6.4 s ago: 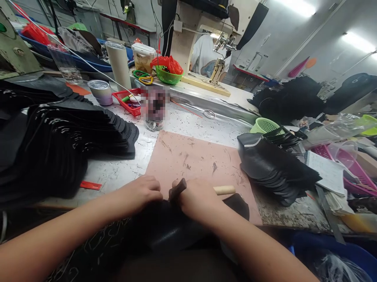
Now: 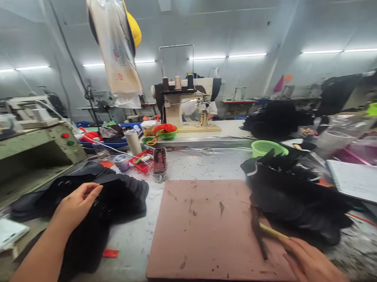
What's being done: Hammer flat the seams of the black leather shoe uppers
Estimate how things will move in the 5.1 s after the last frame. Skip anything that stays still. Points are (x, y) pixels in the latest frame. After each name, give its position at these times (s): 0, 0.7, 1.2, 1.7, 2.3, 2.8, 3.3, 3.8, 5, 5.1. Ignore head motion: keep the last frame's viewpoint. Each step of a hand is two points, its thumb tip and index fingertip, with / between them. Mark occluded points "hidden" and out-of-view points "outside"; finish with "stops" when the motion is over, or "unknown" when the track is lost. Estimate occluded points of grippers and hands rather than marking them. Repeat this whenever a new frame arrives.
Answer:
hammer with wooden handle: (272, 233) (270, 227) (268, 223) (335, 255) (304, 240) (304, 235) (304, 233) (305, 240) (284, 249) (282, 252)
black leather shoe upper: (292, 194) (278, 179) (241, 155) (256, 260) outside outside (257, 279) (249, 276) (236, 277) (234, 276)
left hand: (115, 183)/(113, 183) (255, 154)/(251, 153) (235, 138)/(234, 139) (248, 260)/(245, 269) (253, 237)/(256, 233) (257, 236)/(261, 238) (255, 235)/(259, 239) (254, 238)/(255, 243) (229, 245)/(239, 256) (227, 247)/(236, 257)

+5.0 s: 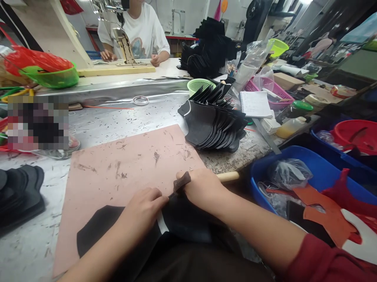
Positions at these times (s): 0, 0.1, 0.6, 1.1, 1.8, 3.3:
hammer with wooden handle: (201, 179) (200, 183) (190, 188) (187, 193) (170, 199) (132, 204)
black leather shoe upper: (165, 223) (163, 223) (159, 228) (157, 230) (150, 245) (118, 270)
left hand: (157, 201)/(168, 204) (155, 204)/(166, 205) (149, 208)/(158, 211) (139, 213)/(152, 213) (126, 219)/(139, 223) (85, 236)/(97, 240)
right hand: (183, 184)/(181, 188) (180, 184)/(178, 188) (172, 192)/(169, 197) (169, 196)/(167, 200) (157, 207)/(154, 210) (117, 216)/(114, 221)

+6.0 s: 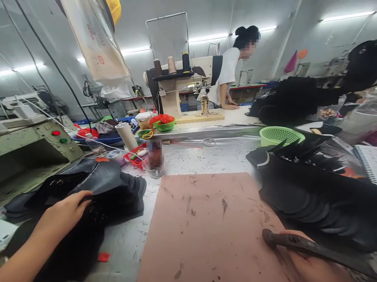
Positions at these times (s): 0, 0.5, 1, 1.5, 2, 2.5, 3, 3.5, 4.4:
hammer with wooden handle: (303, 246) (304, 243) (305, 242) (313, 247) (322, 258) (329, 261) (280, 221) (282, 215) (285, 215)
black leather shoe upper: (303, 184) (303, 184) (318, 183) (249, 224) (214, 248) (214, 248) (239, 264) (245, 272) (242, 272)
left hand: (87, 195)/(91, 194) (217, 162)/(211, 154) (273, 140)/(267, 140) (235, 203)/(233, 215) (163, 158)/(162, 147) unknown
right hand: (286, 237)/(281, 235) (285, 233)/(275, 227) (285, 234)/(278, 229) (294, 241)/(280, 234) (301, 247)/(292, 246) (303, 248)/(292, 241) (263, 212)/(259, 216) (258, 210)/(257, 215) (258, 212)/(252, 214)

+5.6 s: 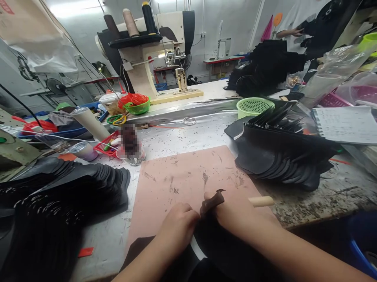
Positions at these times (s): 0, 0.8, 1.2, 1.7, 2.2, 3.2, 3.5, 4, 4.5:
hammer with wooden handle: (231, 202) (222, 208) (223, 208) (220, 213) (213, 218) (188, 228) (181, 229) (170, 232) (159, 227)
black leather shoe upper: (203, 247) (198, 248) (197, 246) (194, 248) (187, 260) outside outside outside outside
left hand: (193, 220)/(203, 224) (186, 225)/(195, 228) (183, 229)/(191, 233) (177, 232)/(187, 235) (171, 235)/(180, 241) (148, 244)/(160, 252) (141, 248)/(153, 255) (131, 255)/(145, 260) outside/(140, 267)
right hand: (219, 202)/(213, 205) (210, 209)/(207, 213) (205, 214)/(203, 219) (200, 219)/(198, 222) (198, 223)/(195, 225) (177, 234)/(175, 236) (168, 237)/(166, 239) (159, 240)/(158, 243) (147, 239)/(147, 242)

